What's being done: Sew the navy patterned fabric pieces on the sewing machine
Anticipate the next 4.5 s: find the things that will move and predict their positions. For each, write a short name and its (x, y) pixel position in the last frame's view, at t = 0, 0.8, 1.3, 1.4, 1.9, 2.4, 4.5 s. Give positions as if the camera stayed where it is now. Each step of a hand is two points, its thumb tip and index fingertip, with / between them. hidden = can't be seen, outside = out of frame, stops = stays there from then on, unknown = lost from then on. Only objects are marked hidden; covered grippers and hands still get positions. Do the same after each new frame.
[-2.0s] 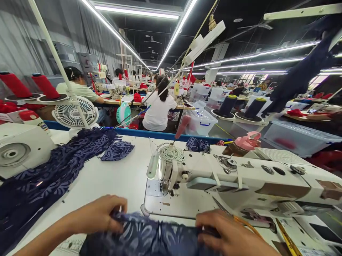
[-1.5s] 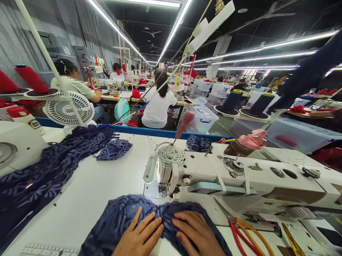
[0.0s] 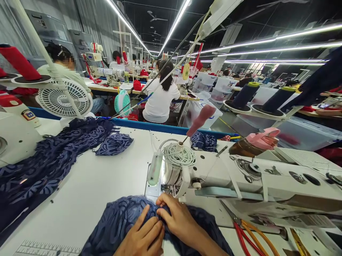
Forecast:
large navy patterned lace garment: (154, 226) (159, 228) (160, 223) (161, 222) (161, 221) (158, 222) hidden
left hand: (163, 236)/(166, 229) (157, 206)/(163, 204) (153, 204)/(159, 206) (151, 204)/(159, 206) (153, 199)/(156, 200) (164, 244)/(167, 228) unknown
right hand: (162, 209)/(158, 207) (167, 207)/(161, 204) (166, 208)/(160, 202) (166, 206)/(161, 207) (167, 202)/(164, 204) (162, 203)/(163, 202) unknown

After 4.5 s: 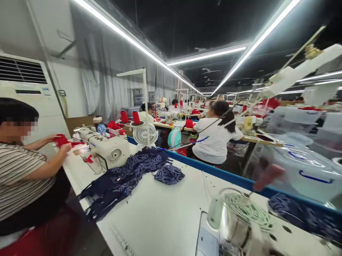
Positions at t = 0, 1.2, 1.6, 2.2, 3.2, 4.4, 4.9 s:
navy lace bra cup piece: (169, 174) (173, 180) (172, 180) (170, 212) (189, 230) (192, 223) (189, 223)

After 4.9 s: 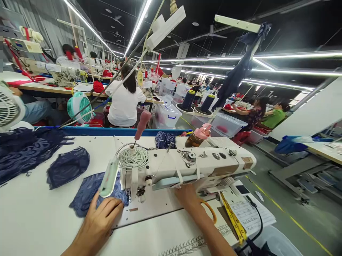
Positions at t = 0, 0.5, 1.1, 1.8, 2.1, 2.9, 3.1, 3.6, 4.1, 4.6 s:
navy lace bra cup piece: (96, 193) (96, 194) (97, 194) (97, 194) (97, 192) (96, 193) (96, 192) (96, 192) (95, 189) (98, 185)
left hand: (108, 212)/(124, 205) (111, 210)/(124, 201) (127, 205)/(123, 216) (123, 198)/(123, 205) (121, 198)/(121, 205) (116, 202)/(126, 203) (119, 204)/(126, 205) (113, 208)/(126, 204) (118, 203)/(126, 198) (116, 200)/(128, 190)
right hand: (172, 181)/(175, 181) (159, 185)/(161, 185) (129, 210)/(127, 218) (134, 211)/(125, 208) (135, 212)/(125, 207) (139, 206)/(129, 201) (140, 205)/(129, 201) (140, 207)/(128, 201) (147, 202)/(142, 203) (146, 204)/(142, 204)

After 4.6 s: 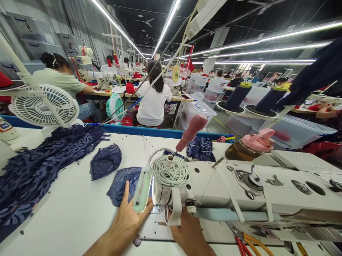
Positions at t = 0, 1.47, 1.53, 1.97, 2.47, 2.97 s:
left hand: (143, 207)/(157, 200) (137, 210)/(155, 204) (138, 210)/(155, 204) (141, 210)/(156, 206) (139, 210)/(156, 202) (136, 201)/(146, 201)
right hand: (175, 220)/(170, 218) (181, 214)/(171, 215) (181, 214)/(172, 215) (180, 214)/(171, 211) (177, 218)/(172, 222) (170, 217)/(169, 226)

